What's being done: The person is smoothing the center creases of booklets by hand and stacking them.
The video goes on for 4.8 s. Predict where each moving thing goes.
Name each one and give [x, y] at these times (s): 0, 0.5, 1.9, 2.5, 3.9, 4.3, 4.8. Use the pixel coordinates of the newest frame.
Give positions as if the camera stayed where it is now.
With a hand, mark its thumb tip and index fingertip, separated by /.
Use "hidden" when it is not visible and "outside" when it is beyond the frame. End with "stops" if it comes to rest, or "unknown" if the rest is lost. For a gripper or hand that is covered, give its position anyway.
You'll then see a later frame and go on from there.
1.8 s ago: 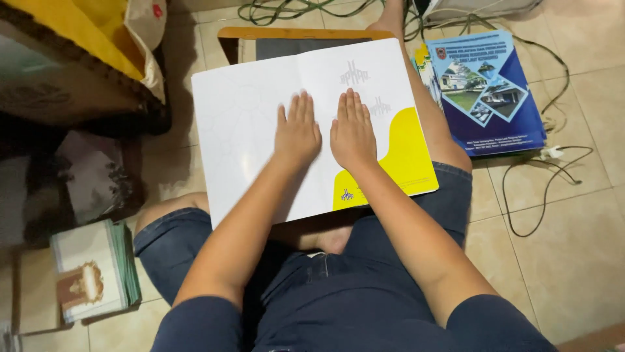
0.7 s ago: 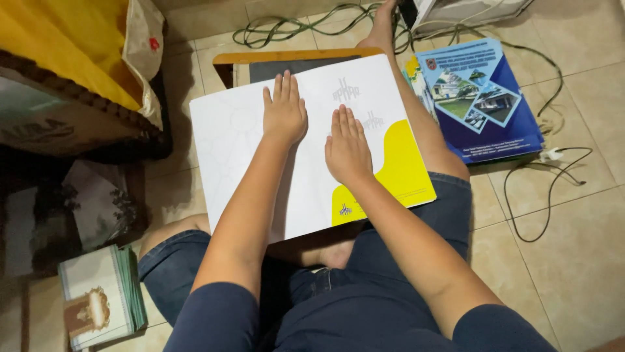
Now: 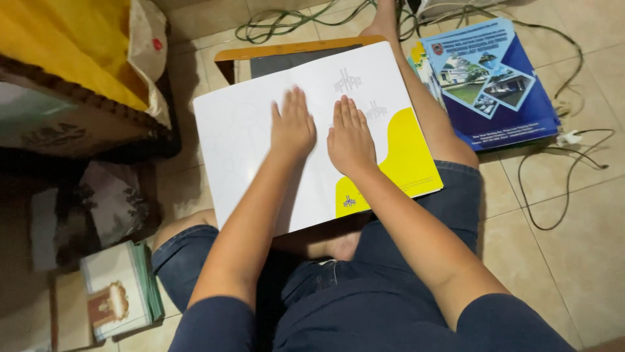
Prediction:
blue booklet with building photos: [489, 83] [489, 83] [489, 83] [485, 85] [379, 135] [385, 130] [369, 126]
left hand: [309, 119]/[302, 95] [322, 173]/[314, 146] [309, 159]/[301, 135] [309, 159]/[304, 136] [319, 162]/[306, 136] stops
right hand: [333, 129]/[339, 104] [331, 130]/[336, 106] [331, 131]/[335, 108] [454, 130]/[477, 119] [447, 143]/[452, 136] [452, 145]/[449, 138] [436, 148]/[434, 128]

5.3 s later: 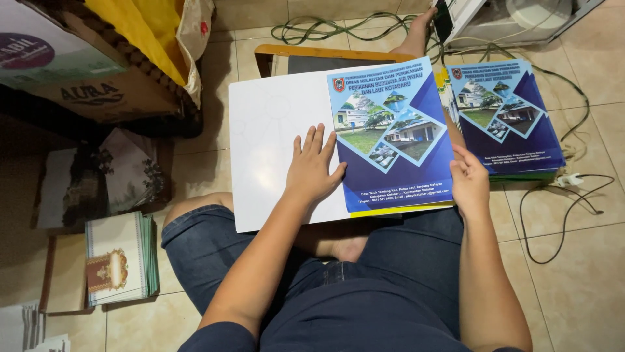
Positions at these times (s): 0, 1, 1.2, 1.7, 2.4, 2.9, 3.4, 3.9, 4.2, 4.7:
blue booklet with building photos: [392, 135] [391, 134] [392, 131] [356, 138] [337, 141] [334, 143] stops
left hand: [345, 163]/[332, 134] [344, 164]/[333, 136] [344, 163]/[333, 135] [332, 156]/[330, 134] [303, 139]/[294, 118] [325, 147]/[325, 126] [328, 143]/[319, 120] [322, 146]/[319, 121] stops
right hand: [453, 164]/[452, 145] [451, 160]/[448, 144] [477, 140]/[451, 137] [366, 163]/[358, 146] [342, 167]/[334, 145] [336, 159]/[330, 135] [339, 157]/[330, 134] [333, 140]/[324, 119] [334, 117]/[322, 93] [337, 144]/[328, 120]

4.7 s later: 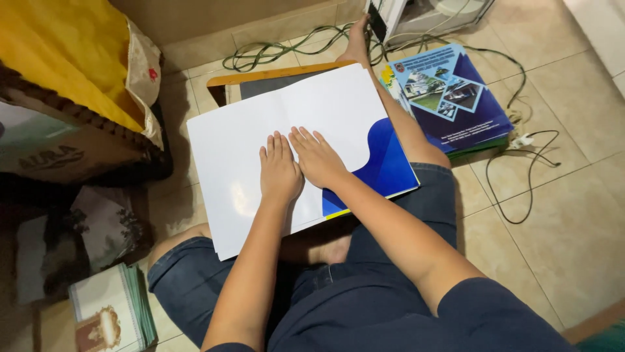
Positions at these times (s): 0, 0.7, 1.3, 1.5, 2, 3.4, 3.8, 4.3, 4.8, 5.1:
left hand: [291, 161]/[284, 138] [292, 162]/[283, 138] [291, 161]/[282, 137] [292, 161]/[283, 138] [291, 159]/[283, 135] [298, 142]/[288, 123] [290, 108]/[281, 91] [320, 193]/[312, 168] [303, 130]/[291, 110] [319, 188]/[310, 165]
right hand: [303, 155]/[290, 135] [300, 148]/[287, 129] [292, 122]/[278, 100] [301, 140]/[288, 120] [293, 121]/[282, 99] [311, 147]/[305, 125] [315, 146]/[308, 124] [318, 147]/[306, 125] stops

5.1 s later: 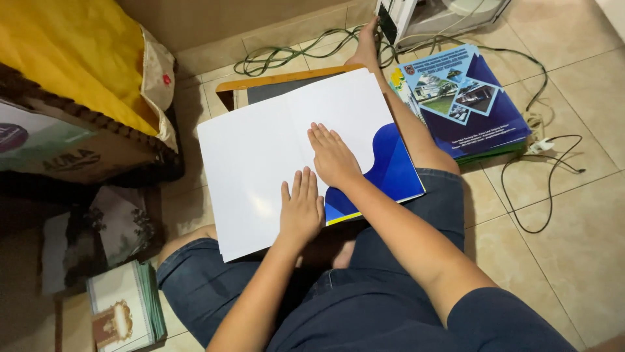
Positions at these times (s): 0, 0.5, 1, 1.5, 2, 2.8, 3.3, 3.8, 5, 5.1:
left hand: [320, 195]/[312, 172] [300, 120]/[287, 104] [296, 165]/[287, 143] [297, 162]/[287, 141] [294, 164]/[288, 142] [294, 164]/[287, 142] [299, 158]/[291, 138] [292, 133]/[288, 116] [287, 158]/[278, 143] [286, 157]/[278, 142]
right hand: [322, 153]/[310, 131] [321, 152]/[310, 130] [312, 160]/[305, 134] [304, 157]/[289, 138] [303, 142]/[290, 122] [300, 136]/[289, 113] [312, 154]/[303, 133] [313, 155]/[302, 135] [295, 205]/[283, 172] [294, 213]/[281, 175]

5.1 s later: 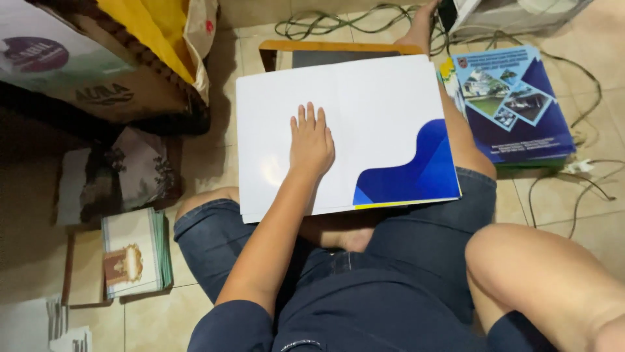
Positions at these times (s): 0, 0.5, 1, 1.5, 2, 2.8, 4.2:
left hand: [326, 132]/[319, 114] [324, 134]/[316, 113] [325, 134]/[319, 116] [326, 135]/[320, 115] [339, 105]/[338, 84] [343, 125]/[339, 102] [340, 151]/[339, 127]
right hand: [362, 189]/[357, 146] [365, 190]/[363, 156] [354, 148]/[357, 125] [352, 149]/[356, 122] stops

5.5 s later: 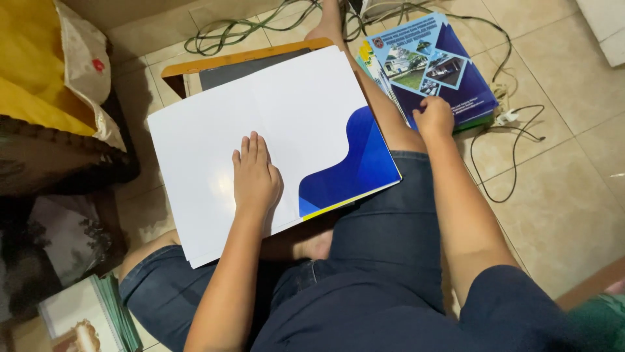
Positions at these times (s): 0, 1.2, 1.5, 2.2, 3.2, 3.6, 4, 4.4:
blue booklet with building photos: [433, 72] [431, 74] [432, 75] [423, 65] [328, 128] [330, 131] [329, 131] [330, 121]
right hand: [414, 112]/[421, 106] [410, 117]/[430, 102] [411, 118]/[423, 112] [440, 101]/[450, 106] [387, 146]/[389, 124] [386, 148]/[386, 126] [387, 147]/[384, 128] [374, 131]/[364, 126]

